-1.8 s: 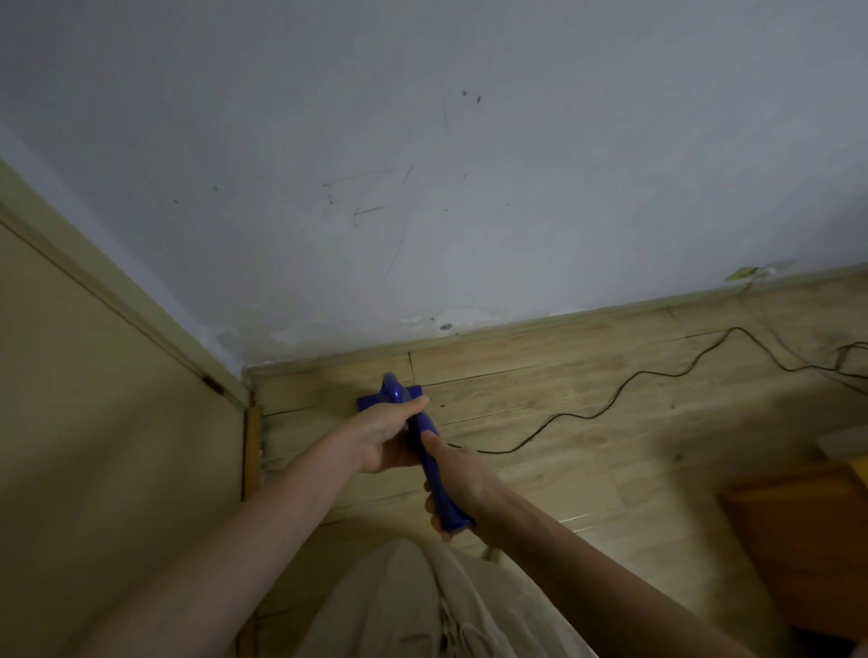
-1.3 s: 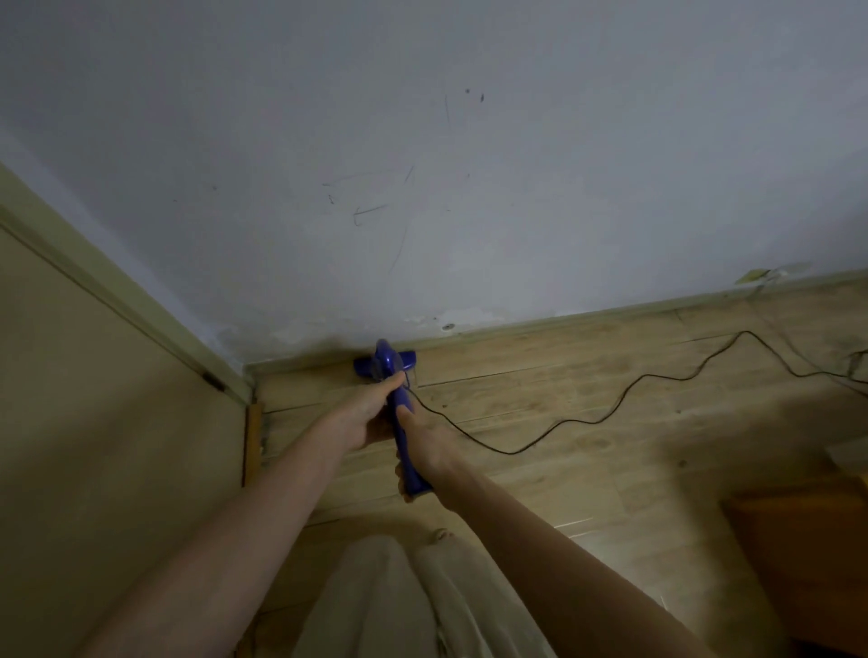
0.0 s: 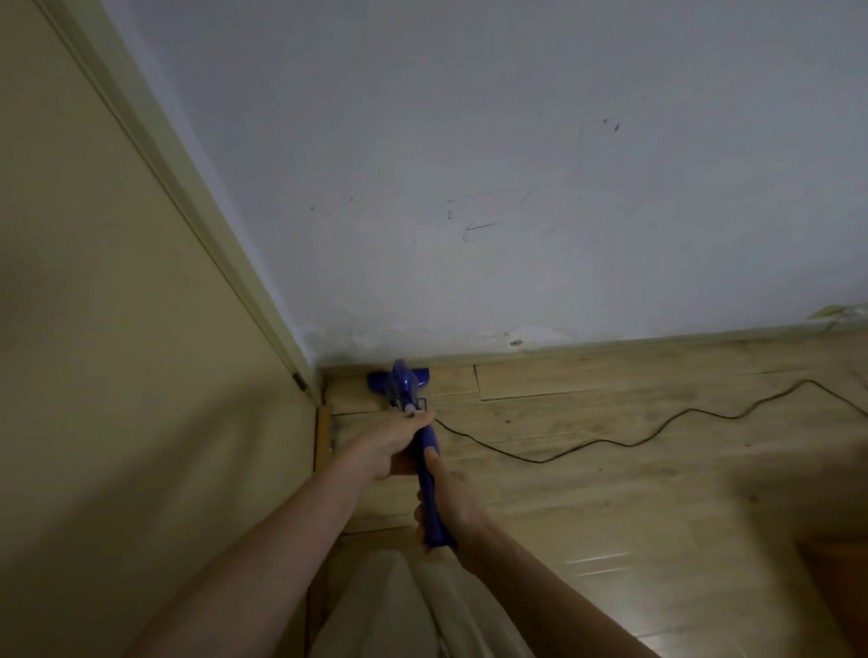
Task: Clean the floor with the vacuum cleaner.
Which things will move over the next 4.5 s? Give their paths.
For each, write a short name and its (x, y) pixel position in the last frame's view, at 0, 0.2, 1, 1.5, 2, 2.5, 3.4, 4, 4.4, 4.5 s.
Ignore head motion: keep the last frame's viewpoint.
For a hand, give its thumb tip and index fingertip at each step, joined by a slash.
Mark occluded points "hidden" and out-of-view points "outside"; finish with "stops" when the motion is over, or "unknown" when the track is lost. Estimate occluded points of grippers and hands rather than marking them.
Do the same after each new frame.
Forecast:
blue corded stick vacuum cleaner: (423, 436) (407, 414) (390, 448) (343, 444) (305, 441) (307, 422) (437, 399) (484, 412) (509, 361) (522, 348)
left hand: (439, 412)/(437, 430) (419, 389)/(419, 412) (402, 422)/(399, 443) (355, 417)/(358, 442) (320, 415)/(323, 440) (318, 397)/(322, 418) (438, 382)/(442, 400) (478, 392)/(491, 408) (500, 348)/(511, 357) (513, 334)/(517, 342)
right hand: (430, 445)/(410, 475) (409, 421)/(390, 454) (393, 460)/(378, 493) (341, 455)/(325, 488) (299, 454)/(279, 476) (301, 432)/(285, 461) (449, 399)/(461, 437) (494, 421)/(511, 453) (527, 355)/(561, 380) (539, 342)/(575, 363)

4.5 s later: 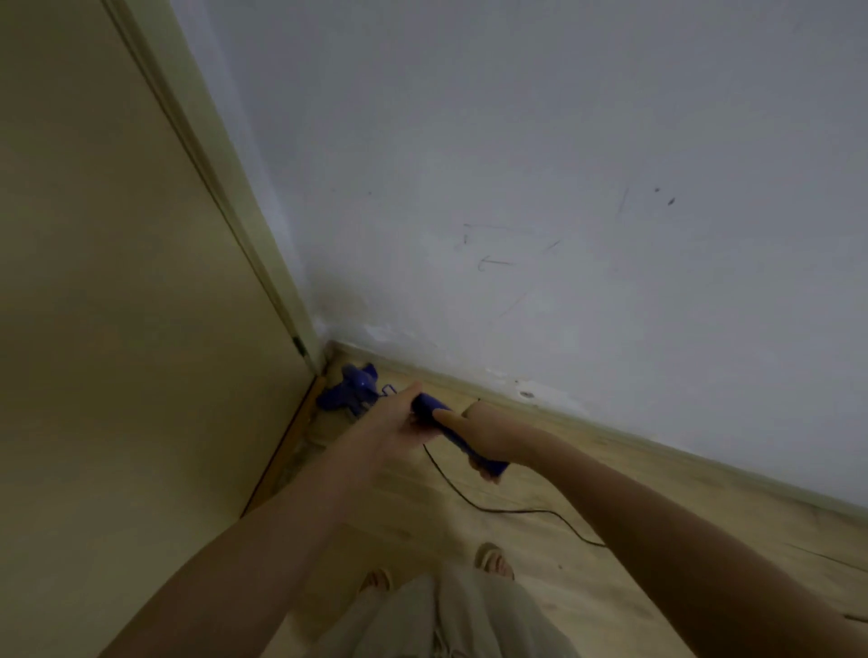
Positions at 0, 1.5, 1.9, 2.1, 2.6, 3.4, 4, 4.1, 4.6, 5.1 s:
blue corded stick vacuum cleaner: (423, 406) (484, 385) (383, 470) (331, 479) (305, 454) (389, 531) outside outside outside outside
left hand: (426, 387)/(435, 398) (483, 366)/(480, 383) (398, 442)/(399, 466) (349, 446)/(350, 472) (317, 425)/(320, 458) (376, 504)/(393, 511) outside outside outside outside
right hand: (435, 407)/(463, 448) (497, 390)/(523, 420) (376, 489)/(375, 530) (317, 494)/(297, 524) (293, 463)/(280, 485) (398, 553)/(417, 591) outside outside outside outside

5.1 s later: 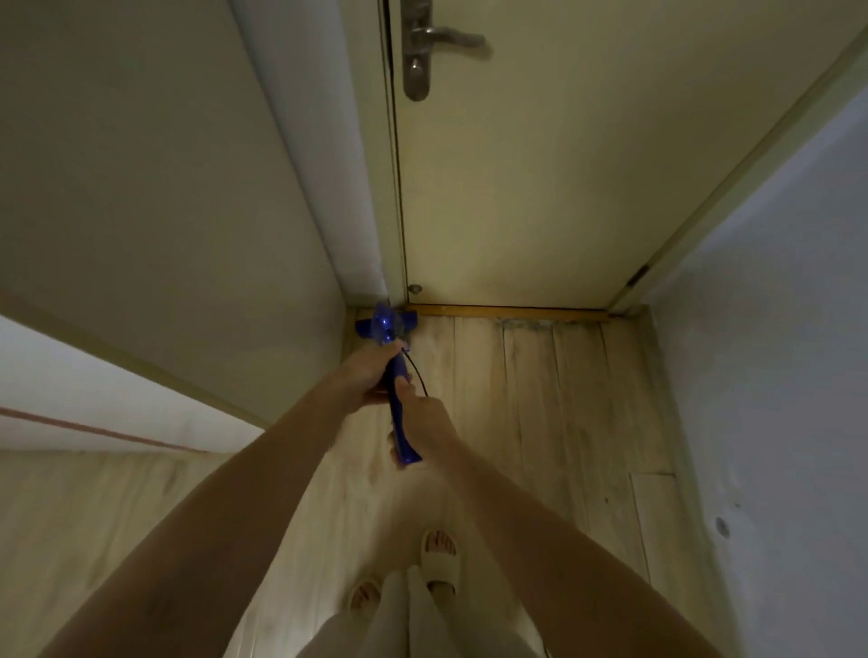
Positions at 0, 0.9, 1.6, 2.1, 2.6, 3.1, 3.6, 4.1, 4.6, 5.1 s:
blue corded stick vacuum cleaner: (395, 368) (345, 330) (272, 329) (288, 331) (280, 334) (289, 312) (304, 340) (313, 468) outside outside
left hand: (403, 342)/(408, 359) (354, 310)/(360, 330) (291, 309)/(293, 338) (302, 309)/(306, 335) (292, 314)/(295, 338) (298, 287)/(302, 319) (316, 321)/(322, 339) (318, 439)/(328, 466) outside outside
right hand: (399, 379)/(391, 416) (345, 342)/(336, 372) (261, 338)/(240, 354) (277, 341)/(266, 358) (266, 341)/(259, 362) (284, 320)/(278, 346) (300, 351)/(294, 379) (311, 481)/(306, 520) outside outside

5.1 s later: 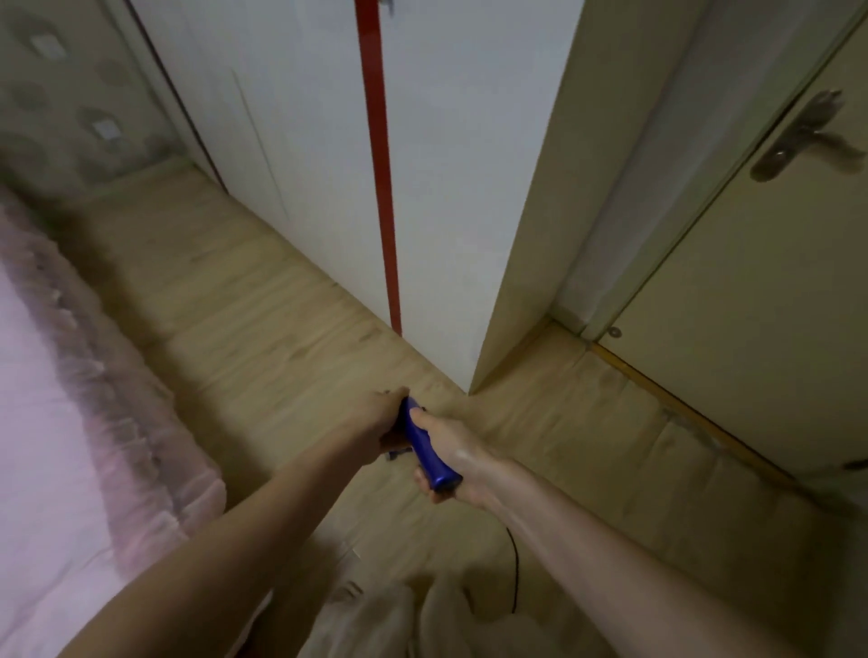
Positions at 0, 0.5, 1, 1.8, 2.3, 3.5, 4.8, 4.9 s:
blue corded stick vacuum cleaner: (411, 417) (341, 345) (276, 249) (140, 144) (104, 79) (23, 33) outside outside
left hand: (408, 390)/(411, 406) (344, 327)/(347, 340) (275, 241)/(278, 255) (142, 138)/(149, 152) (107, 76)/(115, 89) (25, 32)/(29, 38) outside outside
right hand: (412, 412)/(414, 443) (335, 337)/(337, 371) (272, 234)/(281, 261) (133, 128)/(147, 154) (98, 63)/(113, 86) (19, 22)/(31, 45) outside outside

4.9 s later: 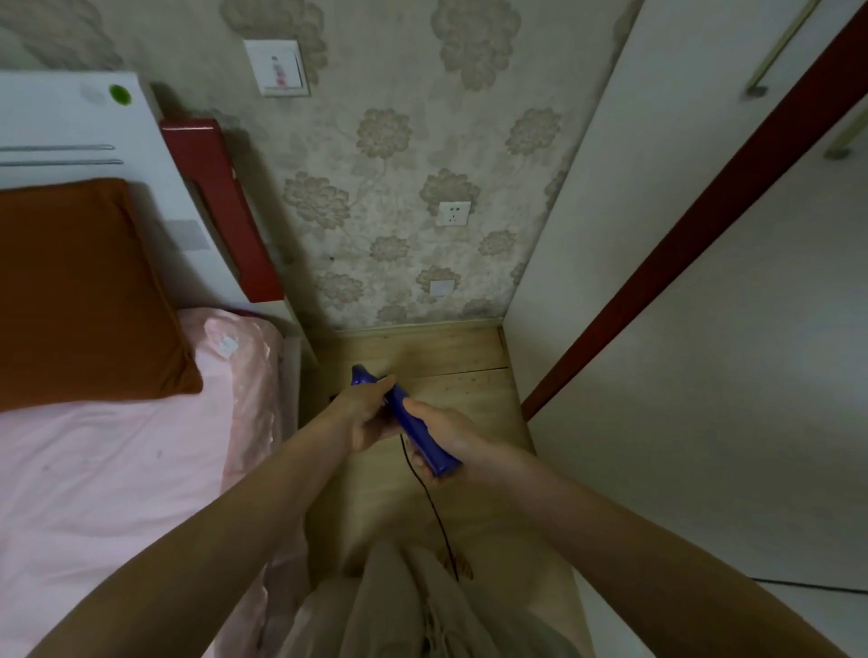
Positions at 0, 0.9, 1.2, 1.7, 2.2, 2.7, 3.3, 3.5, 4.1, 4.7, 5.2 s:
blue corded stick vacuum cleaner: (395, 399) (286, 363) (277, 362) (284, 344) (303, 384) (302, 428) (295, 406) (289, 401) (283, 377) (289, 343) (328, 354)
left hand: (400, 381)/(401, 391) (294, 343)/(300, 358) (285, 345)/(294, 359) (295, 328)/(302, 344) (314, 370)/(318, 381) (314, 411)/(322, 421) (304, 387)/(314, 400) (299, 382)/(307, 399) (294, 359)/(302, 374) (300, 328)/(304, 344) (342, 340)/(343, 354)
right hand: (407, 397)/(406, 436) (284, 371)/(271, 402) (279, 366)/(264, 399) (287, 345)/(279, 375) (308, 385)/(302, 428) (305, 433)/(296, 472) (300, 411)/(290, 447) (293, 407)/(284, 447) (285, 384)/(273, 420) (292, 344)/(289, 378) (335, 352)/(332, 391)

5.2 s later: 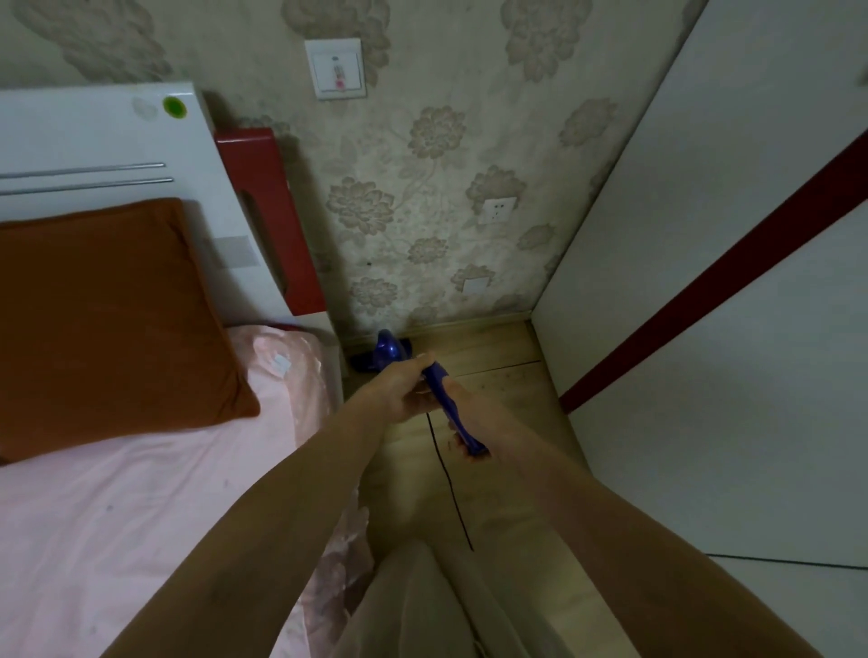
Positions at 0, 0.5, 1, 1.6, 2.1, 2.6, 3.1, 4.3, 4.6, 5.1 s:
blue corded stick vacuum cleaner: (433, 376) (482, 433) (457, 388) (519, 409) (480, 386) (490, 403) (475, 376) (663, 399) (626, 366) (617, 348)
left hand: (443, 359)/(441, 373) (491, 416)/(485, 428) (463, 371)/(458, 382) (527, 393)/(525, 405) (492, 365)/(485, 380) (494, 380)/(495, 395) (479, 355)/(480, 369) (670, 384)/(665, 395) (633, 352)/(620, 363) (623, 336)/(614, 346)
right hand: (449, 375)/(445, 415) (497, 446)/(491, 482) (469, 392)/(463, 432) (539, 416)/(533, 451) (493, 394)/(484, 425) (507, 410)/(496, 445) (486, 381)/(474, 419) (685, 406)/(673, 438) (653, 372)/(641, 404) (639, 351)/(624, 384)

